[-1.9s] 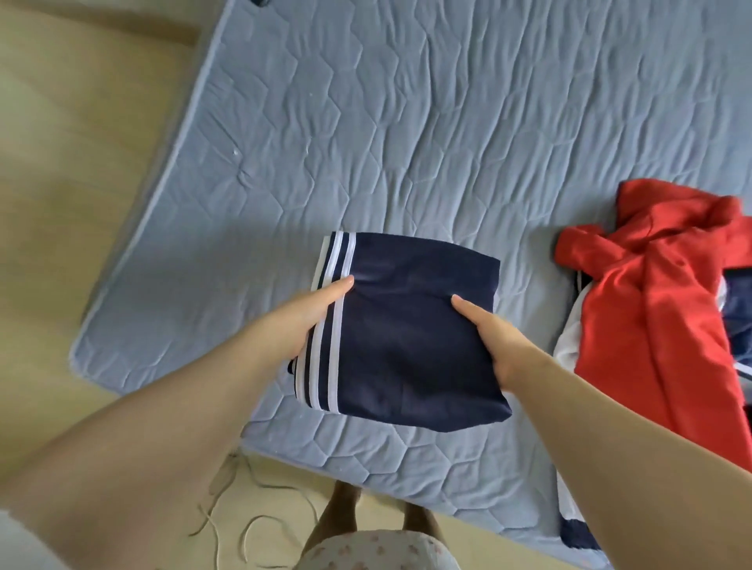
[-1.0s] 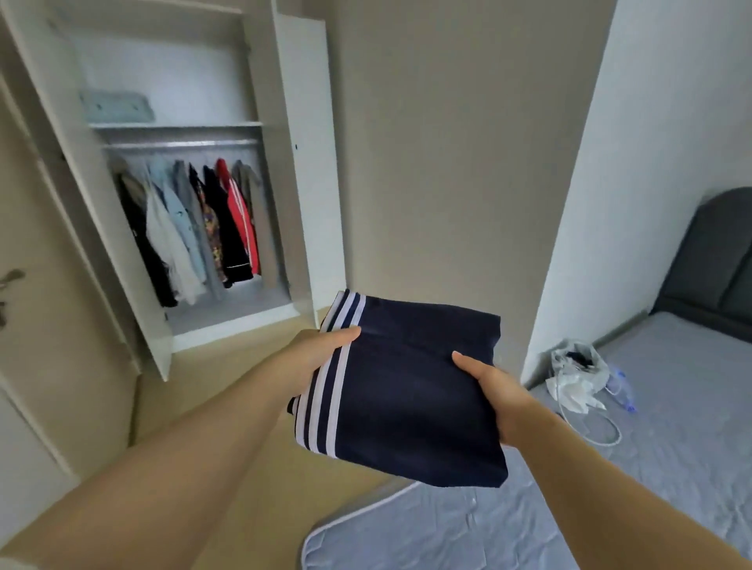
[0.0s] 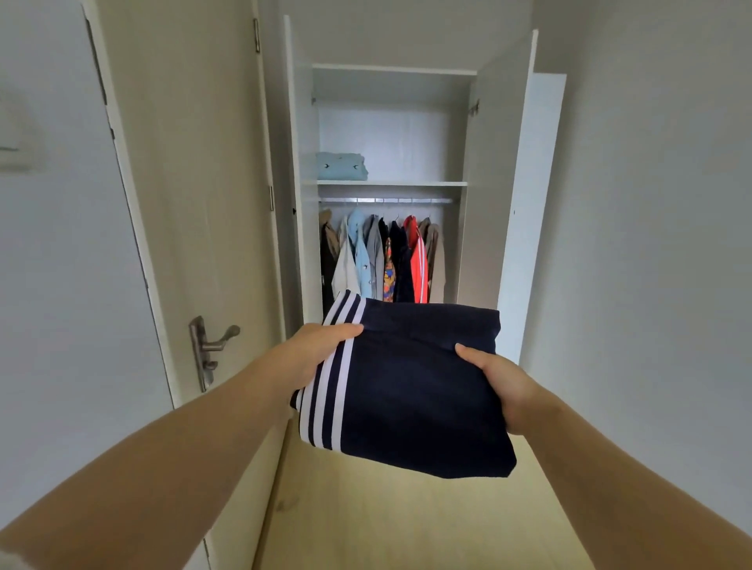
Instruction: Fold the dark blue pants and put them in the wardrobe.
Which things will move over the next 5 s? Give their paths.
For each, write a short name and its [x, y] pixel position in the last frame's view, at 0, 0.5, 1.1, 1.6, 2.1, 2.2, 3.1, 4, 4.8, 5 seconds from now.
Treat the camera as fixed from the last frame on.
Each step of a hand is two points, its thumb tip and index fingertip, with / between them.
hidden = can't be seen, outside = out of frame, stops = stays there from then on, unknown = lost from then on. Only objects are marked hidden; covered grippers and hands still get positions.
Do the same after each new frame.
dark blue pants with white stripes: [404, 385] [414, 293] [385, 239] [393, 220] [402, 191] [399, 186] [392, 177] [388, 176] stops
left hand: [367, 326]/[352, 337] [391, 255]/[378, 266] [368, 213]/[362, 221] [380, 199]/[374, 203] [390, 173]/[386, 177] [388, 168]/[385, 172] [378, 165]/[369, 164] [386, 175]/[386, 176] [374, 178]/[372, 181] [375, 177]/[371, 182]
right hand: [450, 345]/[443, 353] [442, 268]/[441, 275] [401, 221]/[399, 227] [406, 206]/[405, 211] [414, 179]/[412, 183] [412, 174]/[410, 178] [399, 170]/[401, 173] [389, 176]/[389, 178] stops

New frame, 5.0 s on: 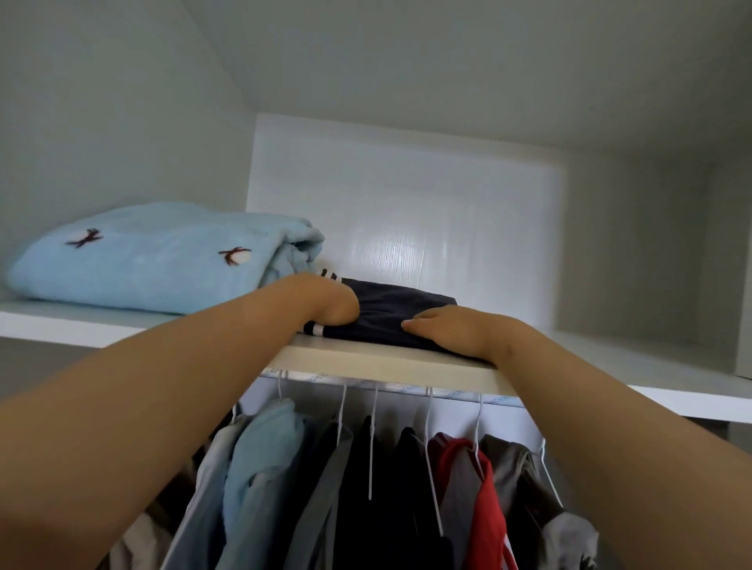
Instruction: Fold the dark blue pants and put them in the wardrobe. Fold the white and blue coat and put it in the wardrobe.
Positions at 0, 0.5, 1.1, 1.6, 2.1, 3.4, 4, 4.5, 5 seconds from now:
left hand: [344, 307]/[334, 322] [376, 299]/[375, 293] [372, 529]/[381, 512] outside unknown
right hand: [400, 318]/[399, 323] [443, 297]/[431, 299] [417, 528]/[414, 485] outside unknown

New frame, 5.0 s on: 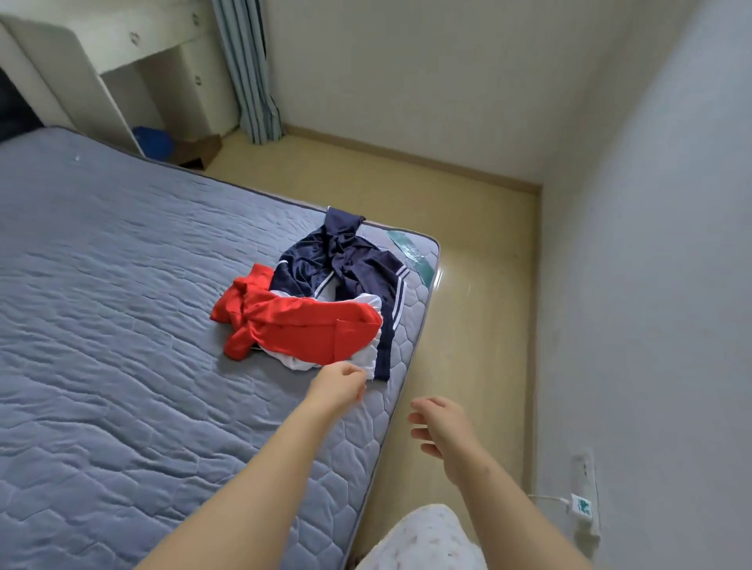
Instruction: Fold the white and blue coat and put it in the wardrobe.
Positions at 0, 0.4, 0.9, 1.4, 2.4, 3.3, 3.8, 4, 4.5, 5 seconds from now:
white and navy zip jacket: [365, 353] [365, 353] [365, 353] [352, 323] [353, 212] [338, 156] [294, 186] [289, 181] [314, 196] [300, 216]
red garment: [296, 322] [296, 322] [296, 322] [280, 327] [267, 310] stops
left hand: [361, 374]/[370, 379] [331, 296]/[338, 293] [350, 295]/[352, 294] [360, 313]/[346, 311] [311, 190]/[311, 192] [333, 146]/[279, 128] [203, 96]/[222, 89] [208, 75]/[233, 65] [293, 169]/[287, 174] [231, 147]/[219, 142]
right hand: [415, 406]/[408, 410] [375, 299]/[371, 301] [373, 288]/[371, 292] [370, 306]/[366, 307] [315, 142]/[327, 143] [277, 52]/[286, 49] [304, 164]/[268, 133] [291, 169]/[284, 169] [264, 112]/[265, 116] [277, 172]/[274, 182]

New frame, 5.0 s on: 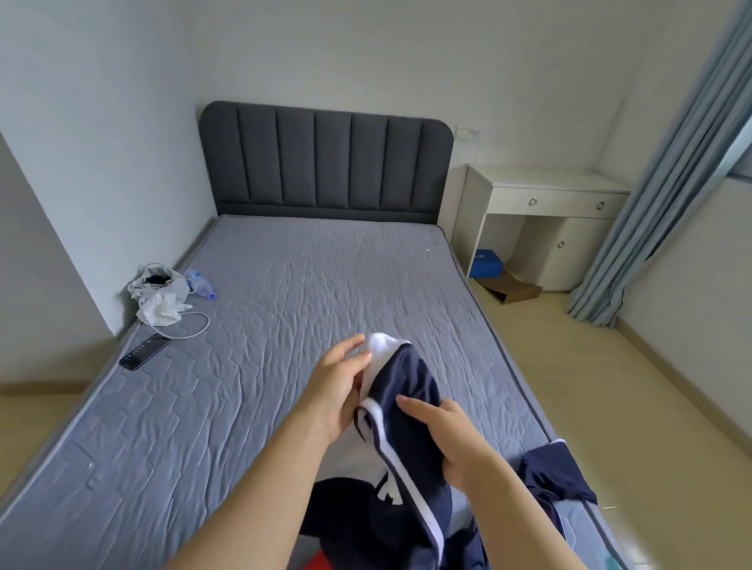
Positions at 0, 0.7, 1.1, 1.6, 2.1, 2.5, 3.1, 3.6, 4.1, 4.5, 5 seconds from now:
white and navy zip jacket: [382, 458] [361, 473] [299, 505] outside outside outside outside outside outside [50, 495] [147, 467]
left hand: [374, 347]/[376, 334] [339, 402]/[342, 401] [296, 376]/[298, 392] [262, 494]/[278, 452] outside outside outside outside outside [43, 342]/[60, 342] [129, 456]/[133, 436]
right hand: [394, 401]/[390, 404] [431, 368]/[403, 368] [389, 420]/[440, 375] [327, 461]/[322, 455] [214, 515]/[203, 505] outside outside outside [19, 547]/outside [179, 369]/[171, 371] [164, 448]/[194, 417]

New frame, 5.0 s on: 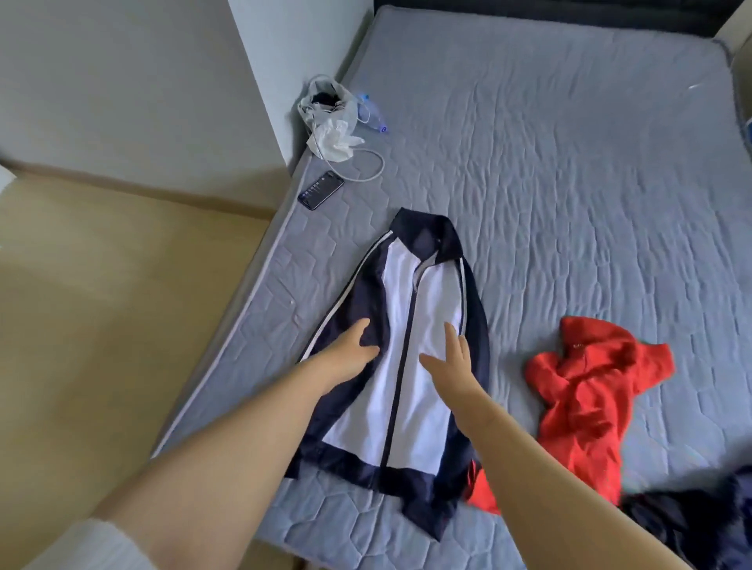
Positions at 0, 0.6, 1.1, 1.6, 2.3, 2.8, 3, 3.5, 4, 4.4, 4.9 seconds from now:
white and navy zip jacket: [399, 364] [383, 356] [361, 342] [375, 353] [375, 353] [390, 353] [395, 350] [396, 349] [391, 351] stops
left hand: [377, 345]/[368, 315] [309, 397]/[286, 371] [278, 324]/[276, 331] [323, 385]/[304, 370] [313, 406]/[318, 377] [405, 446]/[425, 423] [426, 420]/[421, 405] [407, 402]/[411, 401] [394, 390]/[400, 396] [401, 408]/[409, 404] [382, 393]/[389, 387]
right hand: [422, 351]/[444, 315] [359, 422]/[370, 398] [340, 406]/[357, 390] [352, 413]/[371, 395] [408, 449]/[422, 438] [444, 458]/[465, 459] [453, 452]/[451, 463] [451, 448]/[445, 435] [386, 436]/[393, 424] [394, 430]/[383, 426] [384, 433]/[379, 433]

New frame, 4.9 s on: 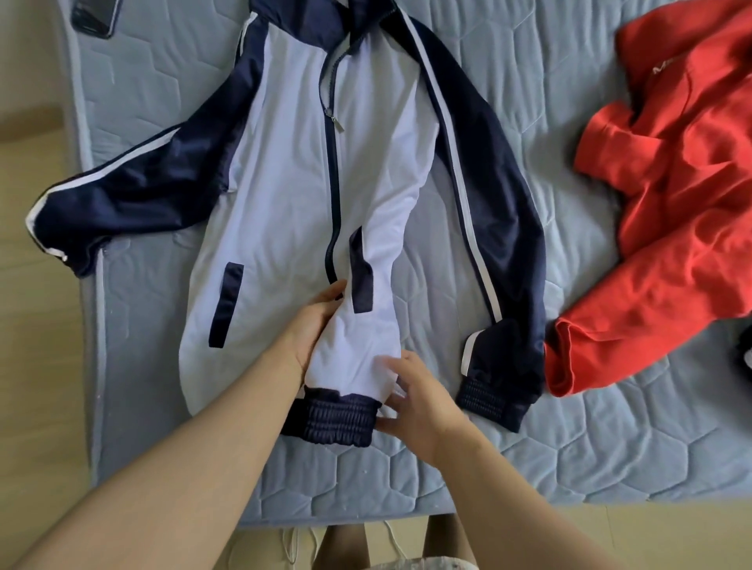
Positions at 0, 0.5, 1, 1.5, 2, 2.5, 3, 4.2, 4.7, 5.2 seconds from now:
white and navy zip jacket: [333, 223] [338, 231] [340, 226] [346, 216] [359, 195] [348, 213] [338, 227] [358, 250] [358, 250] [296, 194]
left hand: [352, 294]/[358, 280] [375, 295]/[372, 269] [361, 349]/[364, 319] [451, 212]/[460, 190] [523, 84]/[531, 57] [492, 152]/[500, 134] [408, 297]/[412, 268] [351, 322]/[362, 307] [184, 226]/[188, 233] [8, 191]/[17, 181]
right hand: [374, 358]/[369, 358] [467, 406]/[463, 393] [497, 360]/[531, 346] [586, 244]/[586, 254] outside [649, 134]/[667, 105] [448, 351]/[449, 359] [399, 361]/[400, 308] [287, 230]/[288, 190] [286, 237]/[297, 192]

